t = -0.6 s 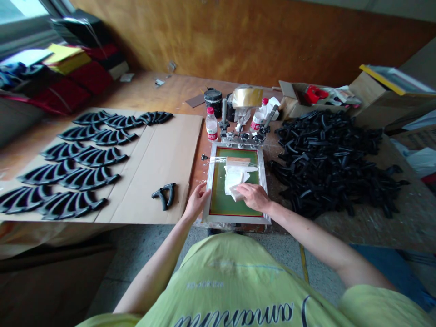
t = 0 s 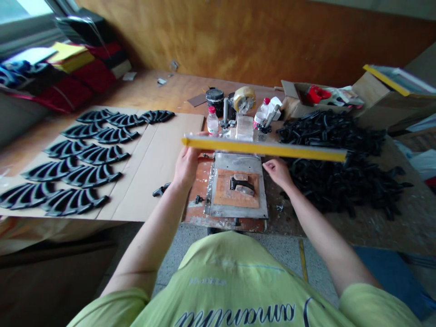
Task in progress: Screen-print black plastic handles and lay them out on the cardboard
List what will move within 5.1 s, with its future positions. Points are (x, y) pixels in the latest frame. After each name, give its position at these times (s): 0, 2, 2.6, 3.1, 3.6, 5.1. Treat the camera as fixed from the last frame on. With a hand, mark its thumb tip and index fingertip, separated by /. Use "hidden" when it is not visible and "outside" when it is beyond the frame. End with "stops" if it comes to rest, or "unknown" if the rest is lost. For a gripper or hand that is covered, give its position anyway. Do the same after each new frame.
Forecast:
screen-printing frame with yellow edge: (249, 145) (242, 183) (237, 183) (237, 182) (252, 152) (256, 125)
wooden squeegee: (245, 128) (245, 128) (239, 186) (241, 185) (245, 131) (245, 131)
left hand: (193, 133)/(208, 136) (203, 175)/(208, 174) (211, 190)/(208, 184) (211, 190)/(209, 185) (193, 139)/(206, 140) (184, 149)/(190, 152)

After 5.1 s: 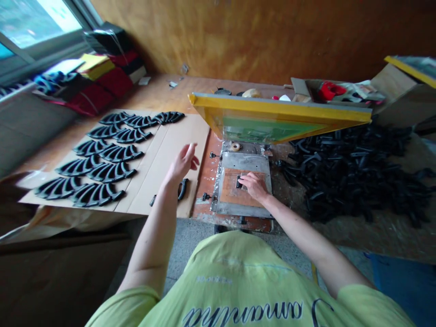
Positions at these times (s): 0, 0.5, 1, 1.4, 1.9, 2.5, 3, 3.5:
screen-printing frame with yellow edge: (262, 123) (247, 182) (244, 181) (244, 180) (250, 175) (263, 125) stops
wooden squeegee: (251, 129) (251, 129) (245, 184) (245, 187) (253, 135) stops
black plastic handle: (242, 182) hidden hidden hidden hidden (232, 188) (153, 209) (155, 205)
left hand: (192, 147)/(198, 151) (208, 175)/(213, 174) (217, 187)/(216, 182) (218, 187)/(217, 184) (206, 160)/(215, 163) (239, 188)/(242, 194) (160, 202)/(167, 207) (164, 202)/(160, 210)
right hand: (243, 183)/(237, 183) (273, 162)/(273, 155) (250, 185)/(245, 186) (248, 186)/(242, 186) (278, 147)/(278, 144) (240, 188)/(241, 191) (287, 175)/(286, 173) (288, 171)/(292, 168)

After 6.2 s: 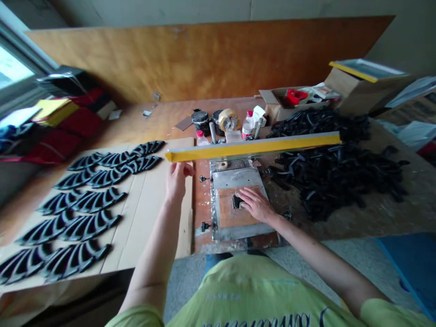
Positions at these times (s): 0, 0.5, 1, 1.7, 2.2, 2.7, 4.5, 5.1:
screen-printing frame with yellow edge: (245, 150) (246, 178) (244, 197) (239, 200) (240, 199) (244, 159) (244, 203) (239, 200)
wooden squeegee: (234, 136) (234, 136) (234, 136) (244, 209) (241, 201) (232, 147) (232, 147) (244, 214)
black plastic handle: (238, 201) (243, 203) hidden hidden hidden (179, 223) stops
left hand: (183, 158)/(189, 165) (186, 172)/(202, 175) (200, 196)/(209, 194) (215, 211)/(211, 203) (214, 211)/(211, 203) (182, 168)/(201, 168) (201, 204)/(209, 201) (215, 214)/(212, 207)
right hand: (242, 206)/(236, 195) (243, 210)/(237, 199) (268, 186)/(262, 180) (248, 205)/(244, 208) (241, 203)/(235, 198) (254, 189)/(260, 189) unknown

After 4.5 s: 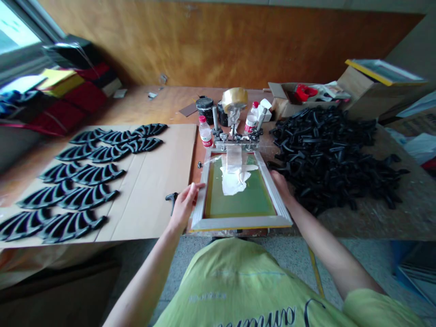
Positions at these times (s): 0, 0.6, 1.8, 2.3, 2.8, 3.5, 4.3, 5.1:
screen-printing frame with yellow edge: (238, 189) (234, 188) (243, 132) (236, 135) (236, 135) (238, 187) (235, 188) (242, 158)
wooden squeegee: (234, 159) (238, 196) hidden hidden hidden (232, 157) (235, 186) (232, 139)
black plastic handle: hidden hidden (237, 188) (176, 195) (166, 203) (164, 206) stops
left hand: (195, 184)/(204, 184) (209, 198)/(207, 192) (193, 153)/(203, 155) (187, 193)/(189, 201) (175, 198)/(168, 212) (195, 183)/(204, 185) (208, 199)/(208, 196) (183, 151)/(196, 152)

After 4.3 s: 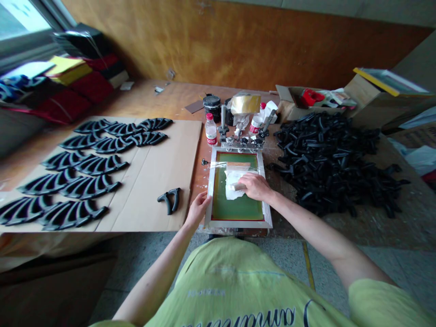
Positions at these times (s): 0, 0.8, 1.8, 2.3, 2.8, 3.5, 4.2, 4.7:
screen-printing frame with yellow edge: (238, 187) (250, 157) (249, 130) (249, 130) (242, 187) (237, 187) (241, 190) (250, 132)
wooden squeegee: (241, 184) (242, 138) (242, 138) (242, 138) (242, 138) (246, 192) (243, 160) hidden
black plastic handle: hidden (242, 189) hidden hidden (160, 207) stops
left hand: (211, 196)/(210, 194) (193, 146)/(206, 148) unknown
right hand: (243, 189)/(240, 190) (266, 162)/(268, 163) (310, 180)/(309, 177) (253, 186)/(247, 183) unknown

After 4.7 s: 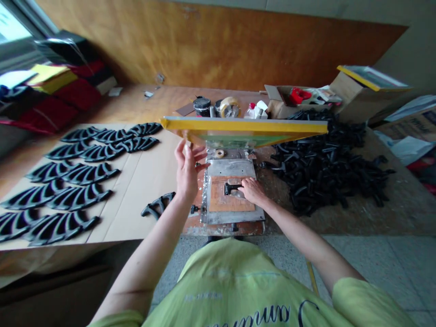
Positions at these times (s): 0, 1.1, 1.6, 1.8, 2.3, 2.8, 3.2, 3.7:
screen-printing frame with yellow edge: (238, 132) (240, 130) (240, 130) (240, 140) (232, 187) (232, 187) (234, 187) (241, 151)
wooden squeegee: hidden hidden hidden hidden (229, 170) (233, 191) (227, 178) (231, 134)
black plastic handle: (234, 188) hidden hidden (141, 222) stops
black plastic handle: hidden (248, 184) (230, 190) (235, 189) stops
right hand: (239, 189)/(242, 188) (251, 185)/(253, 182) (228, 199)/(223, 188) (233, 203)/(228, 199) (234, 173)/(232, 164) (238, 192)/(234, 194) (231, 184)/(226, 179) (255, 169)/(258, 170)

